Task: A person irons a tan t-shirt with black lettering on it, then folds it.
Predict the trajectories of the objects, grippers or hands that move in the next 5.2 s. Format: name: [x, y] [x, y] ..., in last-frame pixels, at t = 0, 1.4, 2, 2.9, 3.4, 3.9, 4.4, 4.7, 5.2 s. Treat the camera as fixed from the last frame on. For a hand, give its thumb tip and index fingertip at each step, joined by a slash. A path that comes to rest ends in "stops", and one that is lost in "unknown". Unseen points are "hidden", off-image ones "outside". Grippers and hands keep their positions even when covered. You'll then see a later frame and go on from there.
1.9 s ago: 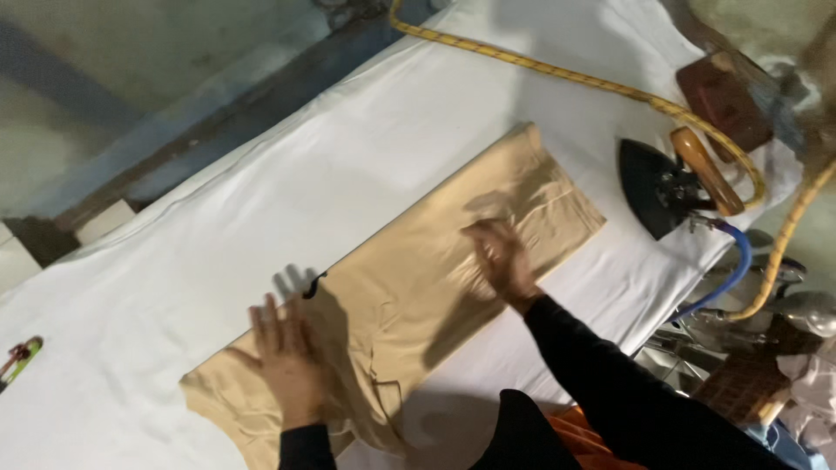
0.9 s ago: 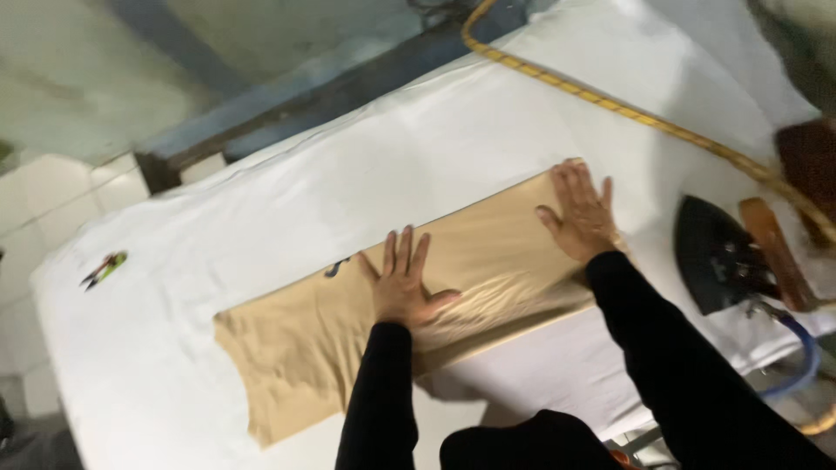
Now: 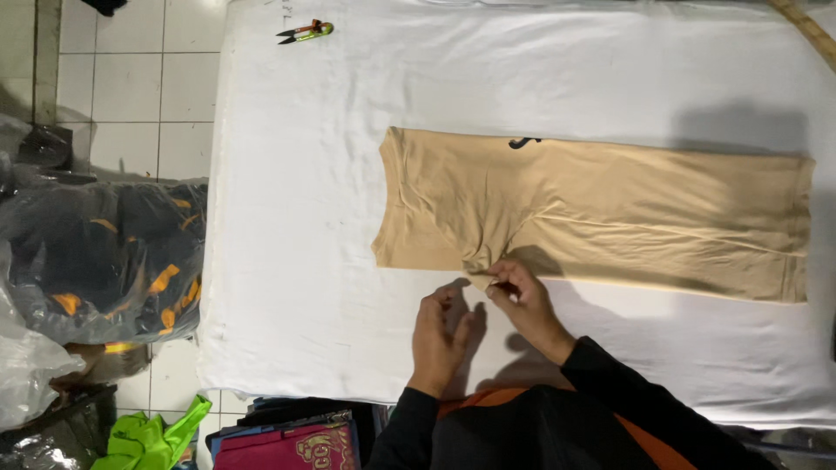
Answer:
tan t-shirt with black lettering: [588, 215] [583, 211] [594, 198] [593, 206] stops
left hand: [471, 322]/[452, 299] [427, 322]/[428, 294] [420, 212]/[389, 181] [419, 241]/[417, 204] [464, 158]/[421, 125] [587, 226]/[568, 175] [745, 233]/[741, 185] [758, 224]/[753, 170] [747, 275]/[736, 221]
right hand: [491, 296]/[493, 276] [513, 300]/[495, 293] [509, 202]/[519, 190] [513, 228]/[514, 205] [481, 222]/[495, 179] [733, 214]/[770, 185] [802, 242]/[813, 234] [813, 247]/outside outside

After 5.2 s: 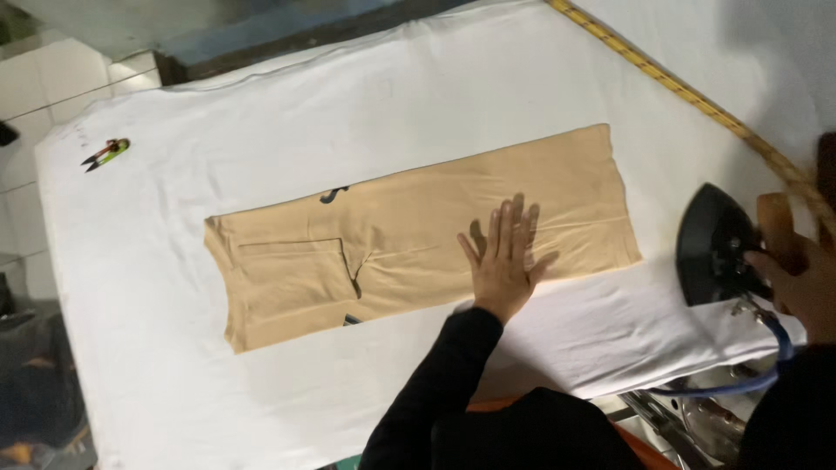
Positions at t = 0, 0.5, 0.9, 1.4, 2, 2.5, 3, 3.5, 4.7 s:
tan t-shirt with black lettering: [425, 238] [425, 238] [425, 238] [425, 238] [425, 238] [410, 231] [408, 234] [358, 248] [366, 249]
black steam iron with wooden handle: [734, 248] [590, 219] [557, 179] [527, 271] [733, 246] stops
left hand: [555, 263]/[526, 217] [445, 250]/[413, 220] [437, 252]/[404, 218] [424, 261]/[394, 225] [573, 229]/[557, 182] [587, 248]/[565, 198] [544, 245]/[520, 199] [422, 230]/[412, 210] [524, 308]/[513, 261]
right hand: [753, 261]/[767, 248] [604, 231]/[619, 192] [564, 179]/[576, 172] [549, 294]/[547, 282] [807, 227]/[774, 248] [595, 225]/[619, 216] [574, 209]/[577, 181] [455, 208]/[462, 171] [519, 287]/[525, 280]

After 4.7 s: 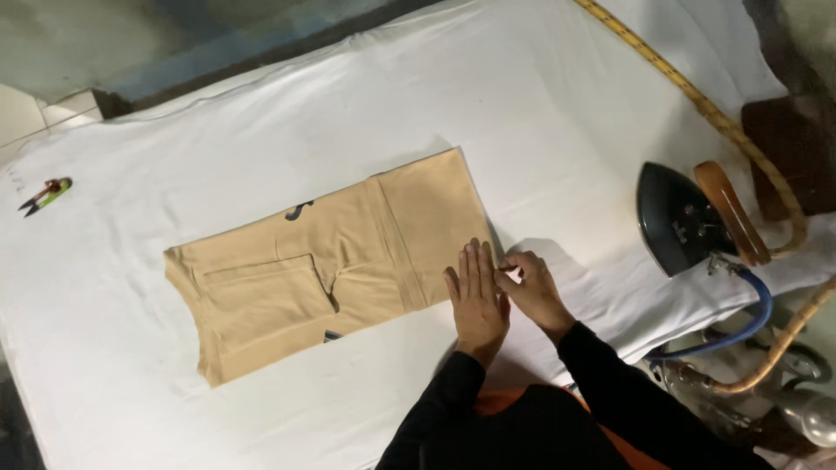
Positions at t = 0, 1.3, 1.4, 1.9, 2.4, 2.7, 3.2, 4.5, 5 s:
tan t-shirt with black lettering: [337, 265] [255, 296] [256, 293] [277, 290] [310, 259] [508, 221] [489, 238] stops
left hand: [504, 303]/[486, 258] [162, 400]/[179, 372] [159, 401]/[171, 384] [203, 388]/[198, 398] [109, 333]/[36, 293] [409, 157]/[424, 146] [432, 228]/[429, 207] [546, 225]/[531, 181] [560, 239]/[543, 200]
right hand: [496, 284]/[501, 276] [176, 265]/[168, 253] [177, 265]/[165, 249] [182, 268]/[176, 252] [408, 253]/[401, 232] [561, 321]/[559, 297] [483, 273]/[489, 243] [661, 216]/[694, 187] [704, 228]/[708, 202]

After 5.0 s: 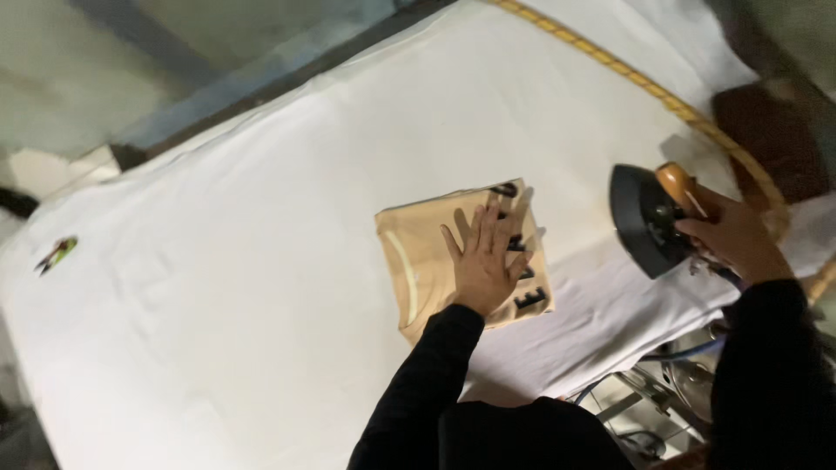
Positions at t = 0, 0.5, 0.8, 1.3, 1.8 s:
tan t-shirt with black lettering: [464, 258] [462, 268] [453, 272] [444, 271] [444, 271]
black steam iron with wooden handle: [656, 218] [441, 243] [407, 227] [448, 340] [589, 266]
left hand: [525, 261]/[506, 222] [409, 343]/[396, 342] [394, 341]/[396, 346] [336, 348]/[346, 323] [429, 350]/[399, 317]
right hand: [678, 236]/[680, 207] [454, 244]/[456, 220] [411, 237]/[426, 224] [467, 372]/[461, 349] [600, 276]/[608, 257]

